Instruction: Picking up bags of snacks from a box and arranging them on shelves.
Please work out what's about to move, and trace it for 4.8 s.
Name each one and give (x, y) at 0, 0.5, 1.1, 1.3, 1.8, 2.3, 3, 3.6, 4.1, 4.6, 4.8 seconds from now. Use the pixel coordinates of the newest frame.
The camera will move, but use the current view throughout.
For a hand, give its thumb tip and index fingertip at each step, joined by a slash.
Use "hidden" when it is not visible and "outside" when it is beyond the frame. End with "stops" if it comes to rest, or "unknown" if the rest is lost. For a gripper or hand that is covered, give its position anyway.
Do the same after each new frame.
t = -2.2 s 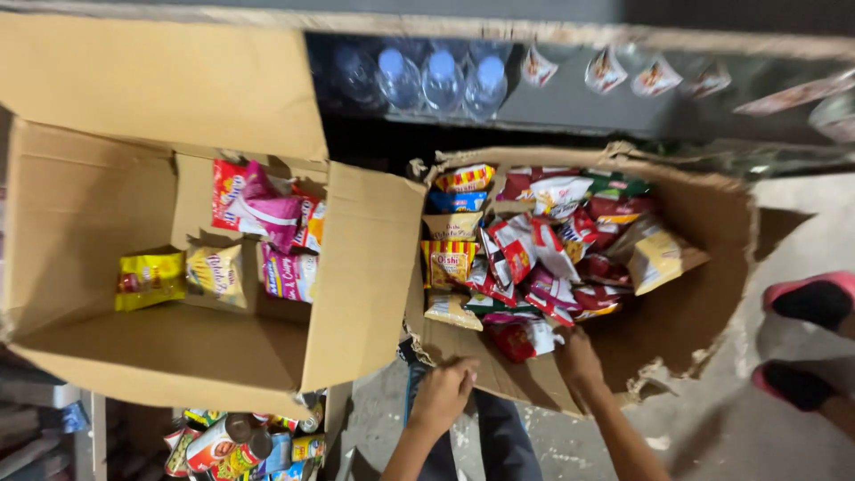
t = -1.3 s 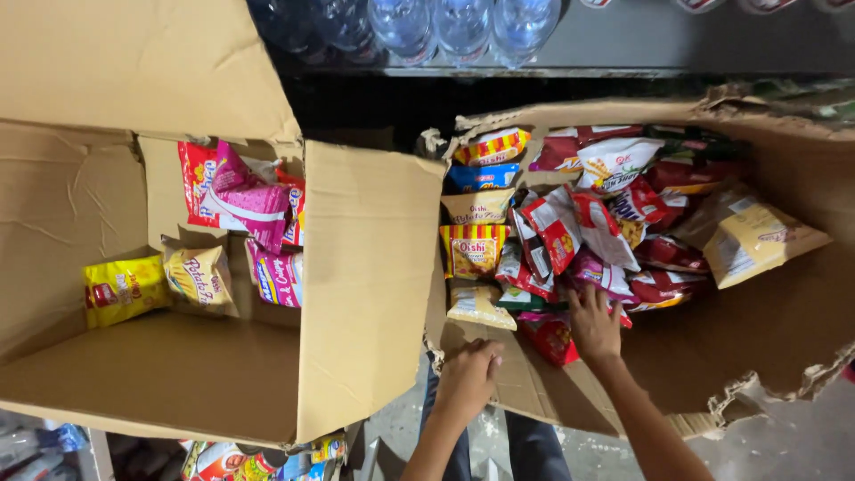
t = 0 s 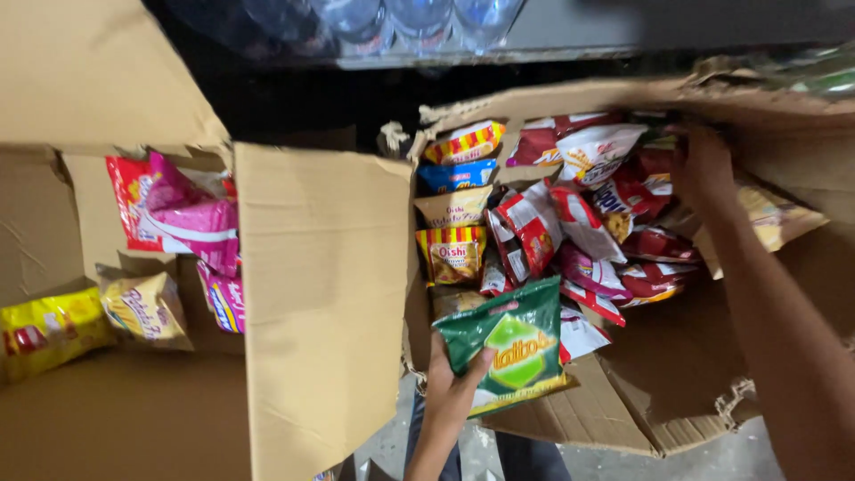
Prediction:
green Piattos chip bag: (505, 347) (512, 341) (513, 410) outside hidden hidden hidden hidden hidden hidden hidden
green Piattos chip bag: (657, 131) (677, 252) outside hidden hidden hidden hidden hidden hidden hidden hidden
left hand: (488, 349)/(468, 323) (488, 341)/(440, 293) outside/(531, 401) outside unknown
right hand: (666, 153)/(674, 140) (629, 184)/(641, 155) (663, 440)/(649, 400) outside unknown

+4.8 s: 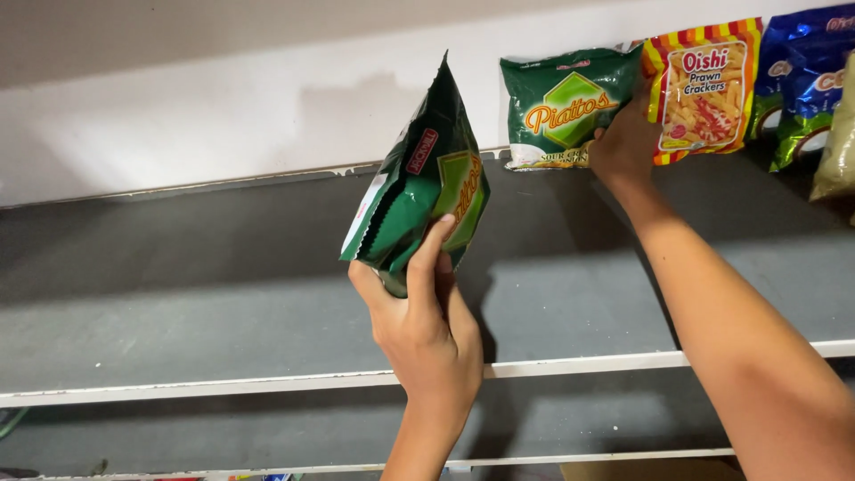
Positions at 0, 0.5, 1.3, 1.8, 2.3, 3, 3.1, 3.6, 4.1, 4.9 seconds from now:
green Piattos chip bag: (425, 187) (445, 198) (576, 117) (576, 133) (554, 129) (583, 141) stops
green Piattos chip bag: (568, 111) (563, 120) (586, 89) (606, 62) (606, 62) (606, 62) (606, 62) hidden hidden hidden
left hand: (442, 270)/(445, 219) (450, 267)/(436, 214) (550, 131)/(534, 109) (545, 131)/(516, 74) (595, 183)/(624, 127) (671, 368)/(646, 292) (673, 398)/(651, 314) outside outside outside
right hand: (599, 134)/(656, 77) (603, 160)/(644, 111) (717, 297)/(727, 328) (727, 298)/(728, 334) (712, 295)/(716, 328) (748, 444)/(764, 367) outside/(777, 422) outside outside outside

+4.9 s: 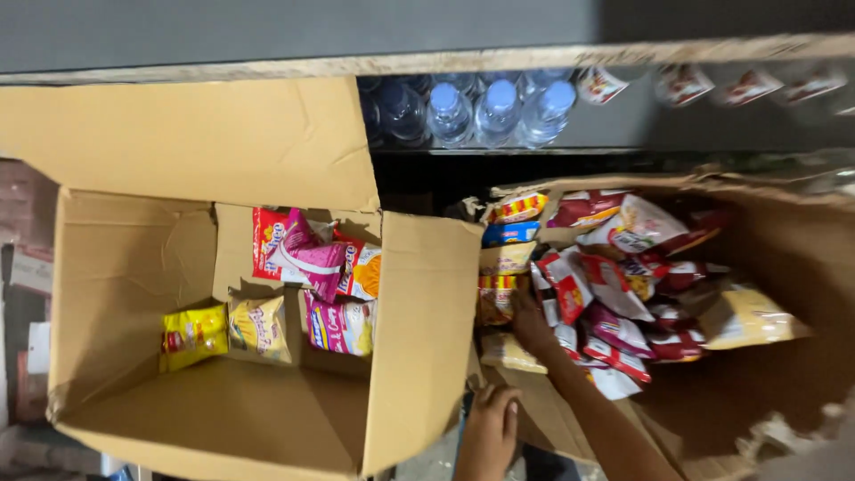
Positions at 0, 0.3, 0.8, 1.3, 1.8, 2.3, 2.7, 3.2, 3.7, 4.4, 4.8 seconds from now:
striped Oishi Prawn Crackers bag: (497, 299) (489, 310) (545, 368) (518, 394) outside hidden hidden hidden hidden hidden hidden
striped Oishi Prawn Crackers bag: (516, 208) (516, 208) (516, 208) (475, 205) hidden hidden hidden hidden hidden hidden hidden
left hand: (511, 403)/(516, 392) (499, 388)/(506, 373) (545, 389)/(529, 356) (519, 431)/(509, 404) outside unknown
right hand: (519, 315)/(513, 296) (505, 317)/(506, 298) (550, 298)/(530, 294) (525, 207)/(523, 206) (763, 467)/(739, 450) unknown

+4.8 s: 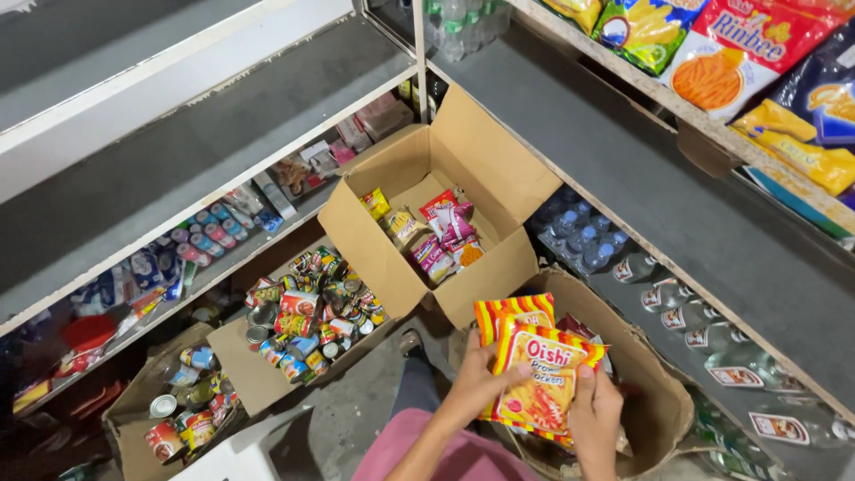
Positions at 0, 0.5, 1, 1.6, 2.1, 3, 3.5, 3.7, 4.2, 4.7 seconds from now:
striped Oishi Prawn Crackers bag: (514, 323) (441, 262) (361, 124) outside outside outside outside outside outside outside
striped Oishi Prawn Crackers bag: (542, 381) (470, 306) (375, 138) outside outside outside stops
left hand: (525, 363)/(519, 346) (462, 307)/(454, 289) (389, 168)/(374, 147) outside (194, 15)/outside (204, 20)/outside (244, 20)/outside outside outside outside
right hand: (589, 365)/(576, 365) (512, 342)/(510, 325) (427, 185)/(429, 157) outside outside outside outside/(329, 7) stops

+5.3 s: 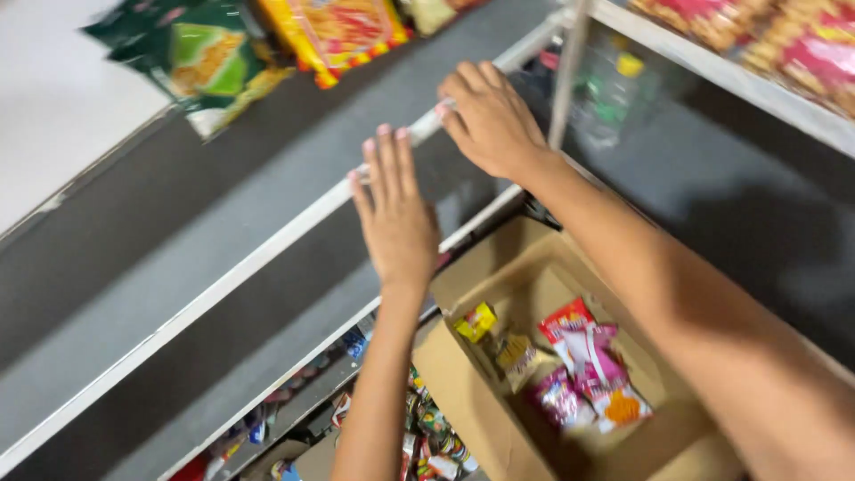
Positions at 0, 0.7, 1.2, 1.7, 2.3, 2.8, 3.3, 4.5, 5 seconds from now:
left hand: (425, 206)/(402, 137) outside outside outside outside outside outside outside outside
right hand: (453, 97)/(460, 92) outside outside outside outside outside outside unknown

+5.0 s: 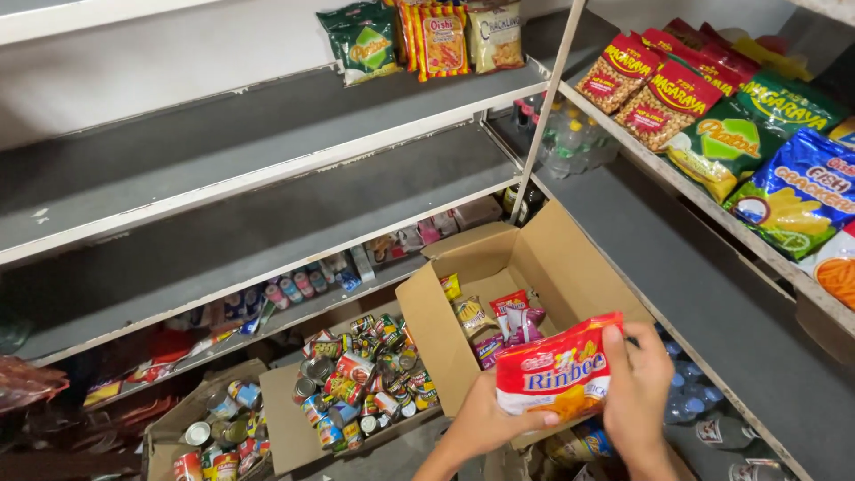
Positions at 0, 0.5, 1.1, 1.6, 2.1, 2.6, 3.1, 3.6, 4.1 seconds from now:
red and white Rinbee bag: (514, 387) hidden hidden (363, 149) (325, 99) (324, 96) (330, 90) (387, 68) (380, 68)
red and white Rinbee bag: (561, 374) (551, 395) (504, 294) (513, 119) (445, 41) (380, 48) (379, 22) stops
left hand: (555, 423)/(552, 378) (534, 401)/(530, 386) (491, 295)/(491, 296) (373, 149)/(339, 121) (333, 102)/(297, 89) (348, 111)/(317, 89) (347, 111)/(330, 100) (381, 89)/(364, 75) (382, 91)/(359, 79)
right hand: (607, 335)/(604, 340) (586, 365)/(587, 357) (527, 344)/(526, 318) (531, 164)/(527, 161) (470, 91)/(472, 74) (410, 78)/(417, 63) (412, 85)/(419, 70) (440, 109)/(439, 112) (440, 111)/(440, 112)

